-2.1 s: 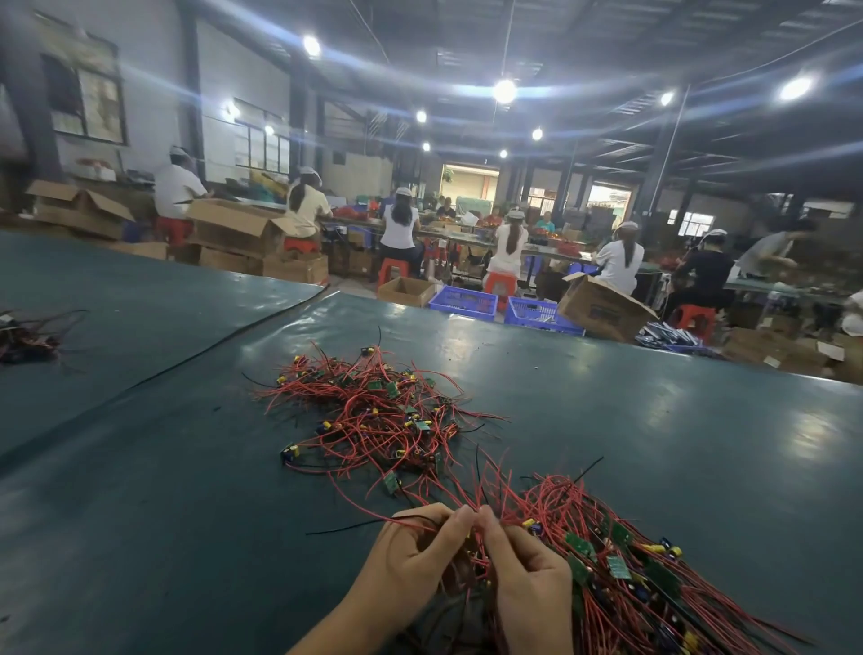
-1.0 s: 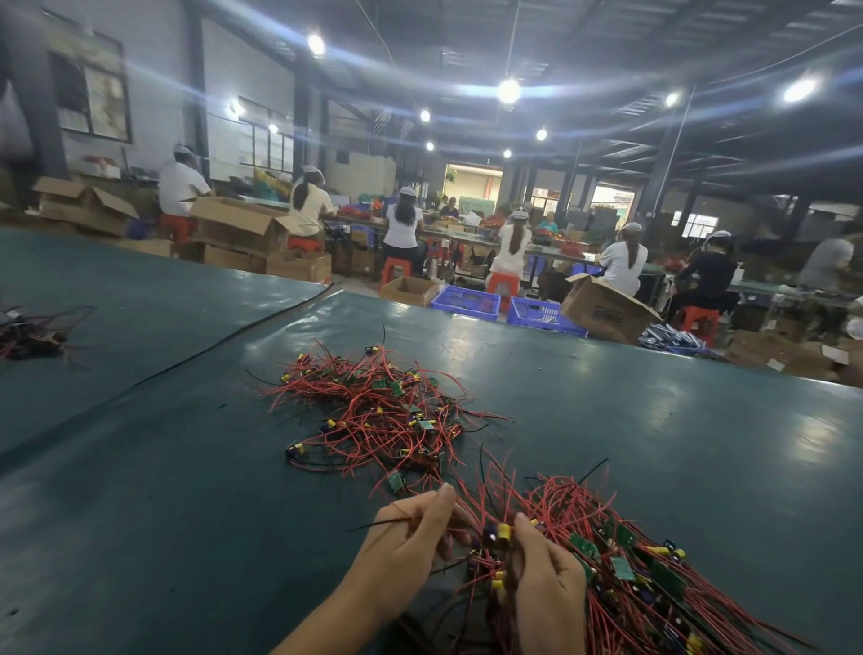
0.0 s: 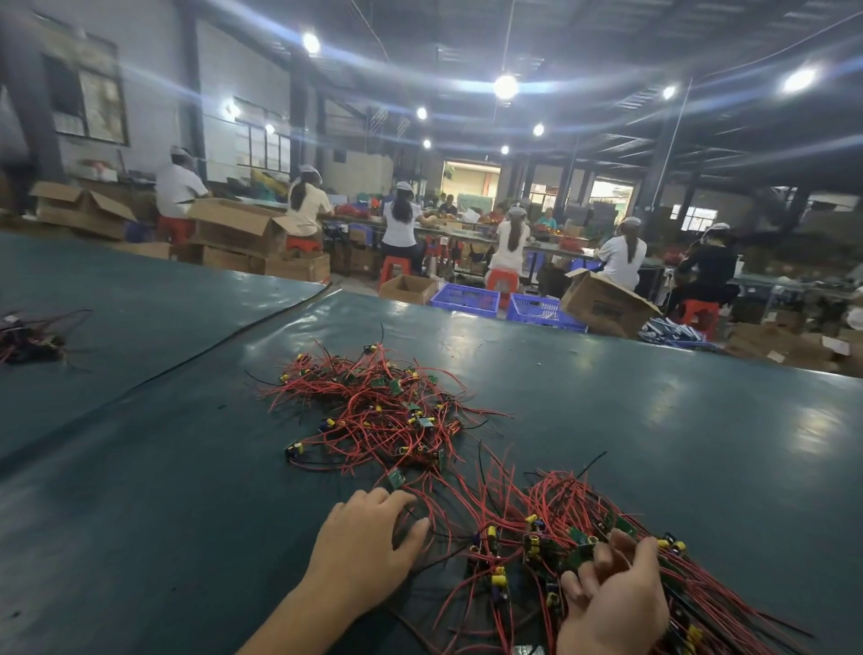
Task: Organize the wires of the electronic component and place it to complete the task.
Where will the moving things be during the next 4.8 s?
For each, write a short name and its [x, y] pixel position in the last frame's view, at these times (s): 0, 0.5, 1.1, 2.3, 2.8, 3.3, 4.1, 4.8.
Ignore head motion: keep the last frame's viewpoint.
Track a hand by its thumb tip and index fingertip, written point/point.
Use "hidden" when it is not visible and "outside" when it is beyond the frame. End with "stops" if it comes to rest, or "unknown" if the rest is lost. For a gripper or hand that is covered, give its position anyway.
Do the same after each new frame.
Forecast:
small circuit board with red and black wires: hidden hidden [429, 590] [453, 543] [451, 521] [476, 545] [408, 469] [489, 541]
left hand: [430, 513]/[420, 485] [427, 499]/[417, 503] [456, 495]/[455, 507] [456, 497]/[477, 523] [450, 484]/[460, 534] [481, 524]/[481, 541] [412, 458]/[431, 495] [504, 566]/[497, 555]
right hand: [650, 532]/[607, 536] [574, 501]/[542, 519] [435, 530]/[435, 549] [483, 505]/[464, 516] [558, 500]/[541, 498] [494, 498]/[474, 509] [565, 496]/[488, 500] [501, 498]/[485, 509]

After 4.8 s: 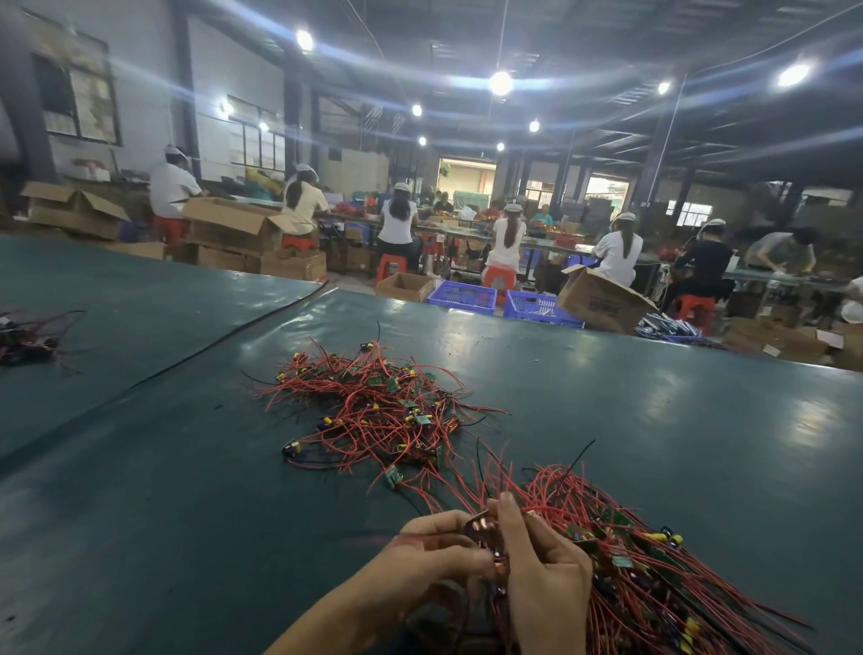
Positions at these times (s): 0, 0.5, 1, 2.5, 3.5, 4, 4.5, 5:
small circuit board with red and black wires: [488, 537] [446, 507] [462, 527] [564, 542] hidden hidden hidden hidden
small circuit board with red and black wires: [290, 450] [290, 450] [290, 450] [290, 450] hidden hidden [273, 452] [346, 428]
left hand: [503, 562]/[496, 551] [452, 485]/[462, 539] [462, 492]/[477, 555] [408, 490]/[402, 490] [311, 468]/[308, 448] [316, 473]/[324, 452] [291, 444]/[292, 429] [341, 413]/[356, 397]
right hand: [499, 495]/[484, 506] [562, 493]/[537, 495] [483, 506]/[463, 506] [578, 505]/[546, 543] [560, 499]/[538, 521] [557, 499]/[535, 527] [559, 497]/[522, 503] [516, 496]/[474, 512]

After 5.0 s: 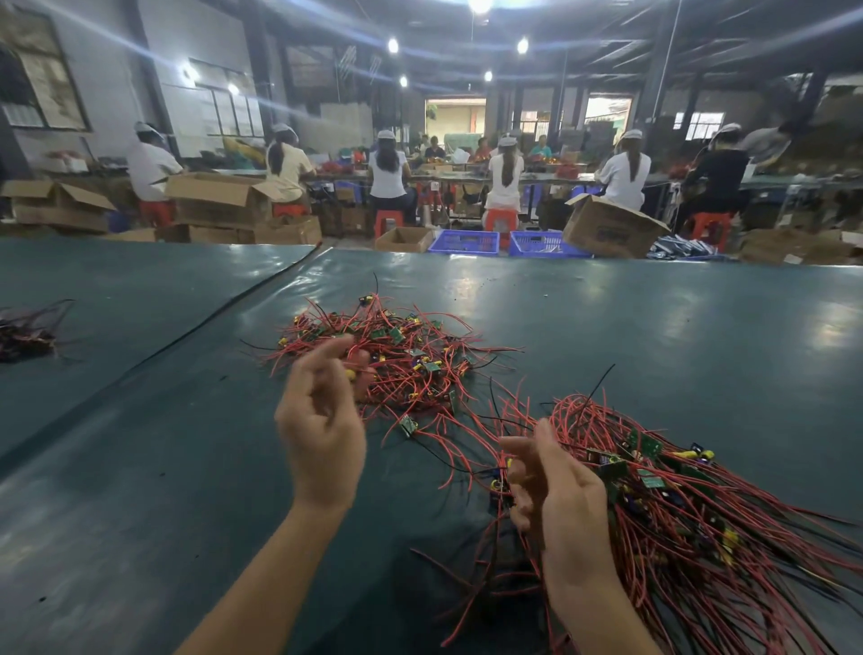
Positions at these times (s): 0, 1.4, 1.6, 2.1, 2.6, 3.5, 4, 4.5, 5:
small circuit board with red and black wires: [344, 375] [469, 452] [487, 455] [478, 441] [473, 442] [469, 470] [495, 449] [461, 430] [489, 446]
left hand: [340, 362]/[353, 343] [463, 426]/[452, 451] [484, 430]/[473, 439] [486, 423]/[490, 460] [501, 431]/[500, 461] [469, 414]/[477, 496] [501, 476]/[517, 483] [483, 409]/[483, 483] [502, 425]/[496, 491]
right hand: [536, 425]/[493, 447] [481, 446]/[462, 451] [513, 431]/[488, 434] [547, 427]/[524, 432] [499, 433]/[481, 448] [497, 439]/[462, 452] [519, 428]/[493, 429] [590, 413]/[556, 426] [579, 418]/[550, 422]

